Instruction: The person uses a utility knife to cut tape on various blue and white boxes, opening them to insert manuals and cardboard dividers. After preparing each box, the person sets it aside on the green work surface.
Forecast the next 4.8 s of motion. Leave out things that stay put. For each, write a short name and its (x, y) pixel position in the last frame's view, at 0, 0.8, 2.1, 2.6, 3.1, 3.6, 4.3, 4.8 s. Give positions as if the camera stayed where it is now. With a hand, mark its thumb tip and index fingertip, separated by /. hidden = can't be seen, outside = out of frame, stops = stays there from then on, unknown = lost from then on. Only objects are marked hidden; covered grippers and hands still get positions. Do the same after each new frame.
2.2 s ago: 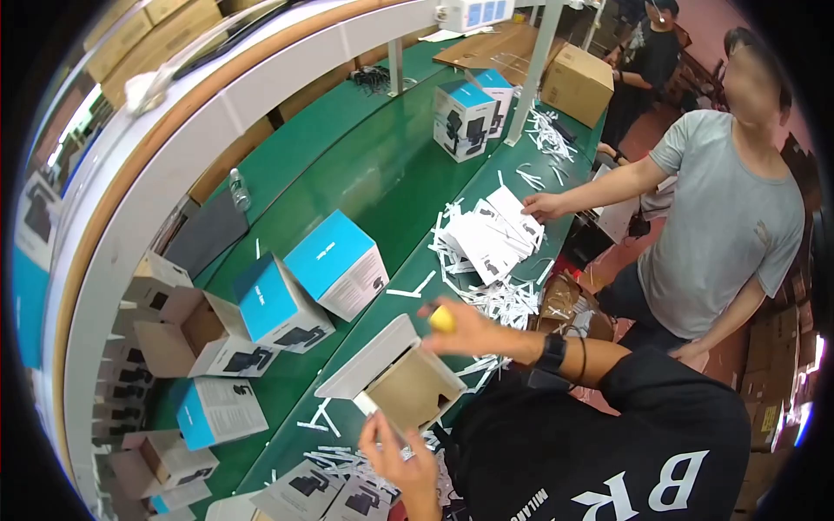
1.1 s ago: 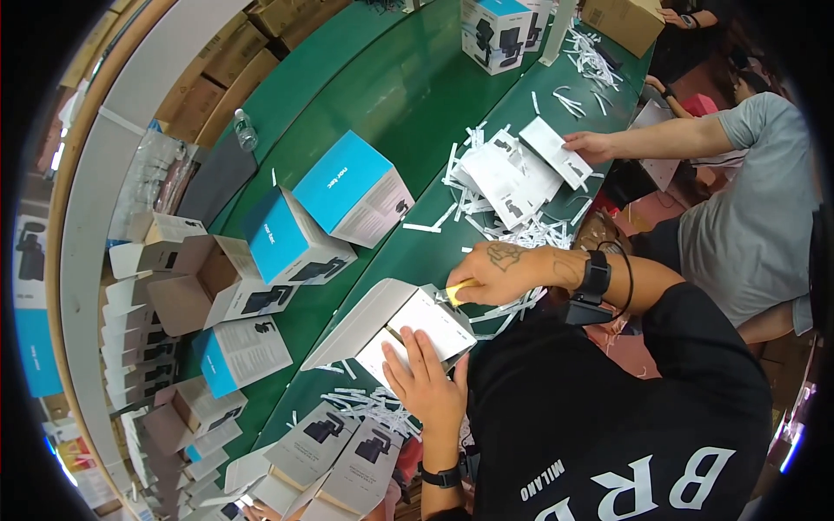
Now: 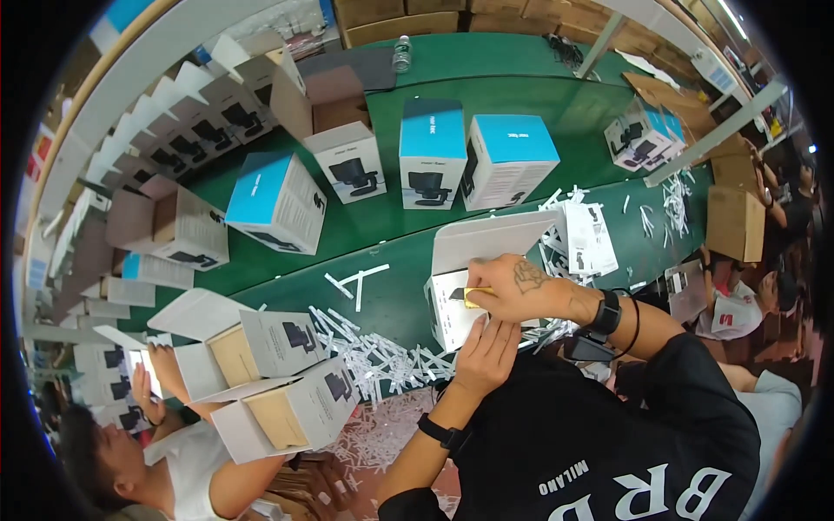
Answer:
yellow utility knife: (474, 297) (565, 283) (527, 359) (463, 321) (505, 339) (430, 344) (423, 368) (412, 356)
blue and white product box: (480, 276) (476, 281) (438, 298) (399, 305) (394, 307) (374, 313) (367, 310) (365, 313)
left hand: (514, 335)/(513, 323) (504, 337)/(507, 324) (462, 328)/(458, 307) (427, 337)/(423, 313) (411, 349)/(404, 325) (370, 367)/(355, 338) (384, 372)/(389, 323) (366, 359)/(368, 290)
right hand: (471, 296)/(476, 288) (551, 313)/(534, 290) (514, 348)/(508, 354) (459, 331)/(472, 320) (471, 377)/(474, 333) (418, 356)/(419, 319) (420, 360)/(407, 343) (404, 360)/(407, 344)

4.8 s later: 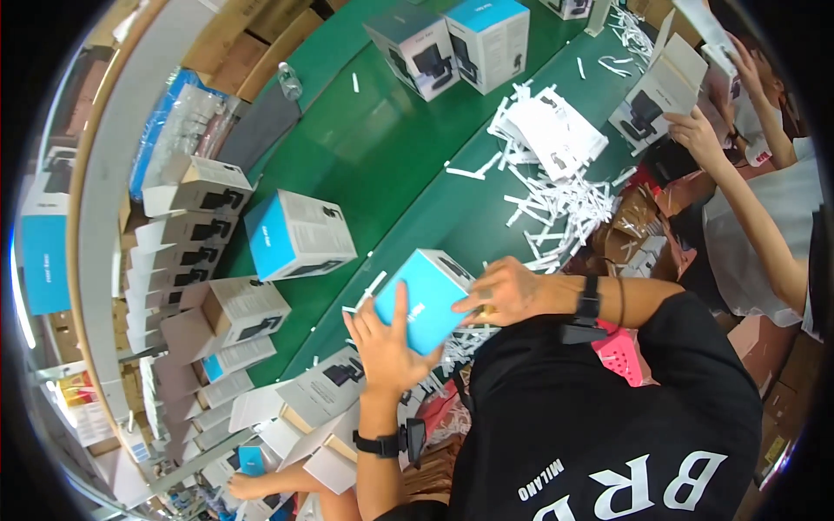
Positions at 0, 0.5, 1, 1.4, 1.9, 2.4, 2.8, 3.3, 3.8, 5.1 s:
yellow utility knife: (477, 313) (551, 192) (586, 123) (437, 359) (390, 364) (397, 398) (436, 307) (428, 304) (422, 296) (403, 323)
blue and white product box: (425, 300) (312, 127) (298, 162) stops
blue and white product box: (332, 445) (332, 445) (332, 445) (376, 372) (382, 308) (380, 320) (375, 324) (373, 326) (376, 330) (383, 325)
white paper manual: (558, 130) (558, 130) (556, 135) (340, 394) (327, 352) hidden hidden hidden hidden hidden
left hand: (439, 338)/(403, 278) (354, 139)/(303, 126) (337, 488)/(325, 500) (393, 426)/(391, 417) (398, 385)/(396, 370) (390, 394)/(386, 379) (396, 387)/(358, 372) (432, 362)/(391, 341) (434, 365)/(394, 341) (435, 360)/(417, 352)
right hand: (472, 320)/(466, 304) (574, 164)/(579, 140) (577, 136)/(577, 126) (419, 391)/(404, 366) (375, 372)/(373, 351) (386, 407)/(388, 391) (422, 330)/(421, 295) (432, 313)/(437, 306) (422, 306)/(442, 307) (412, 342)/(405, 302)

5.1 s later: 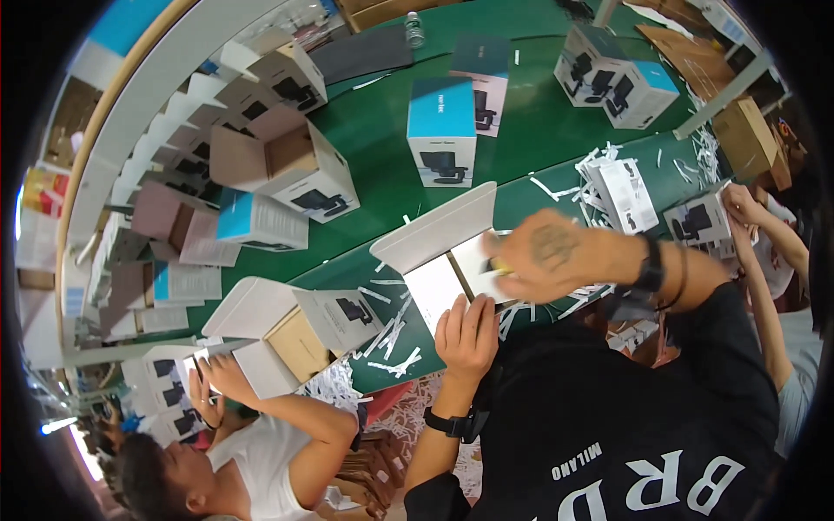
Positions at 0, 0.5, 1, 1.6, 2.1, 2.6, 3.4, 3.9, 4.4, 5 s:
yellow utility knife: (499, 264) (468, 297) (445, 300) (409, 280) (432, 285) (394, 297) (520, 318) (501, 320) (477, 350) (477, 344)
blue and white product box: (450, 264) (450, 257) (431, 255) (439, 247) (434, 253) (435, 245) (447, 295) (444, 303) (423, 301) (418, 300)
left hand: (493, 314)/(488, 299) (481, 312)/(480, 303) (481, 310)/(481, 299) (478, 310)/(476, 292) (476, 307)/(475, 298) (476, 308)/(473, 300) (434, 324)/(451, 310) (456, 328)/(462, 297) (438, 322)/(437, 292) (433, 326)/(435, 298)
right hand: (507, 284)/(503, 249) (432, 299)/(441, 290) (410, 304)/(419, 294) (399, 308)/(390, 279) (434, 294)/(425, 273) (391, 316)/(391, 296) (506, 328)/(513, 312) (502, 328)/(502, 341) (455, 326)/(455, 334) (448, 371)/(483, 379)

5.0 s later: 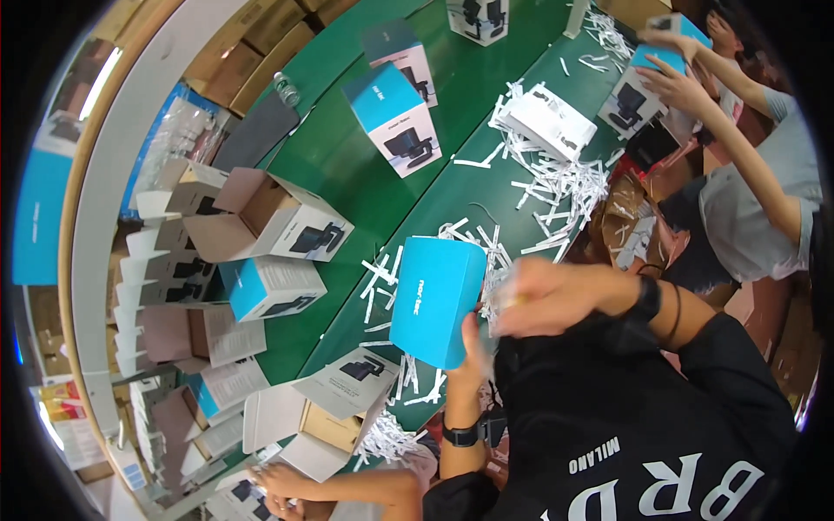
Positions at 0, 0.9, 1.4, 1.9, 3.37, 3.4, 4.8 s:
yellow utility knife: (511, 300) (477, 280) (451, 270) (477, 291) (469, 324) (470, 321) (427, 298)
blue and white product box: (437, 300) (417, 309) (408, 314) (409, 314) (408, 313) (409, 310) (334, 112)
blue and white product box: (278, 221) (278, 221) (278, 221) (278, 221) (278, 221) (278, 221) (383, 267)
white paper manual: (551, 122) (551, 122) (551, 122) (551, 122) (551, 122) (551, 122) (364, 271)
left hand: (462, 315)/(450, 290) (431, 337)/(386, 336) (473, 316)/(441, 301) (432, 349)/(402, 339) (437, 337)/(384, 294) (435, 338)/(380, 294) (427, 342)/(436, 345)
right hand: (499, 337)/(534, 330) (471, 313)/(439, 282) (450, 315)/(420, 283) (466, 318)/(437, 298) (457, 331)/(438, 321) (455, 333)/(435, 321) (416, 309)/(417, 291)

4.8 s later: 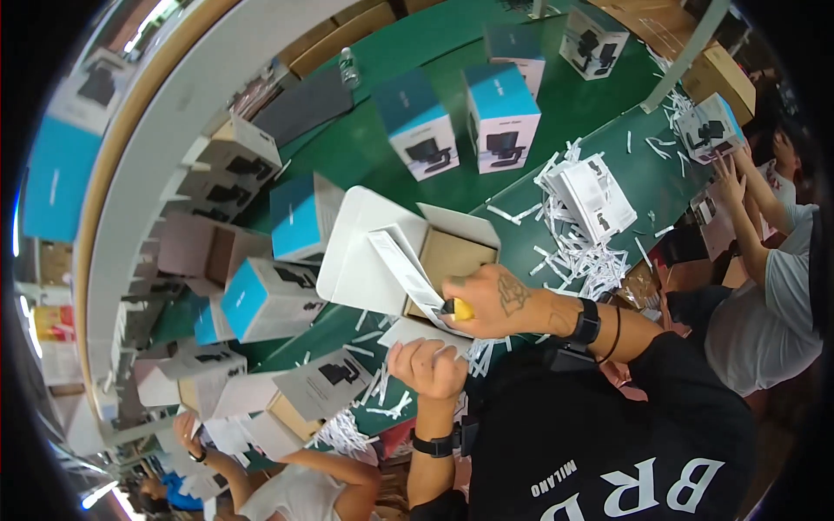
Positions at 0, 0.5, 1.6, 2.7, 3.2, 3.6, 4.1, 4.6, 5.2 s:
yellow utility knife: (459, 309) (477, 364) (509, 287) (465, 324) (424, 348) (406, 365) (454, 380) (515, 396) (469, 382)
blue and white product box: (420, 274) (430, 311) (438, 291) (430, 306) (421, 314) (417, 309) (402, 346) (428, 375) (414, 382)
left hand: (445, 348)/(453, 353) (420, 382)/(423, 377) (504, 341)/(455, 296) (502, 344)/(484, 333) (488, 351)/(481, 342) (483, 354)/(480, 343) (477, 374)/(469, 357) (451, 386)/(445, 355) (443, 388)/(437, 358)
right hand: (447, 316)/(452, 300) (471, 369)/(463, 361) (514, 290)/(514, 289) (476, 329)/(470, 315) (425, 351)/(424, 340) (407, 365)/(405, 354) (425, 262)/(422, 244) (502, 393)/(508, 402) (462, 390)/(483, 384)

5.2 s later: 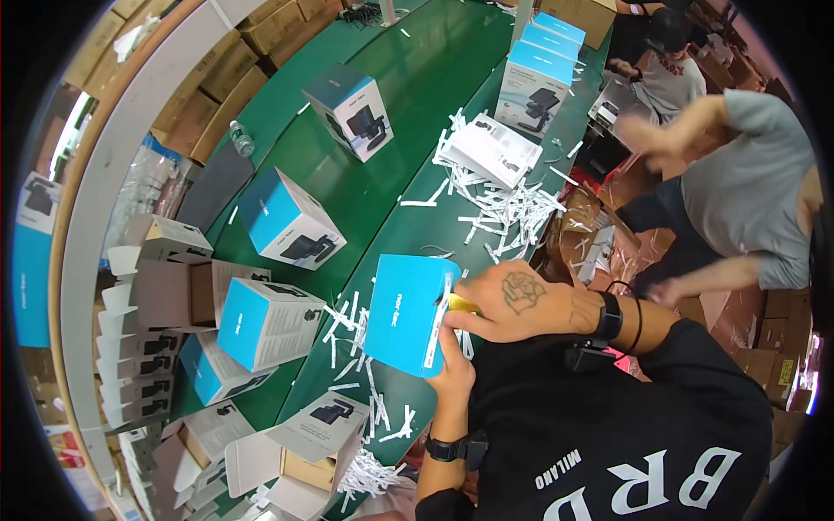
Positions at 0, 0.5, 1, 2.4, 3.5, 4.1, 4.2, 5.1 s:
yellow utility knife: (460, 303) (482, 258) (447, 308) (458, 353) (450, 368) (446, 338) stops
blue and white product box: (410, 314) (395, 322) (386, 327) (383, 342) (374, 343) (366, 361) (365, 359) (381, 364)
left hand: (441, 324)/(423, 303) (424, 339)/(400, 319) (393, 374)/(342, 373) (430, 354)/(389, 309) (413, 370)/(393, 318) (421, 375)/(377, 320) (420, 377)/(375, 323) (409, 384)/(365, 365)
right hand: (457, 311)/(473, 302) (482, 300)/(467, 267) (444, 332)/(422, 303) (452, 362)/(426, 353) (443, 362)/(421, 357) (452, 354)/(440, 336) (444, 361)/(434, 344) (433, 364)/(447, 349)

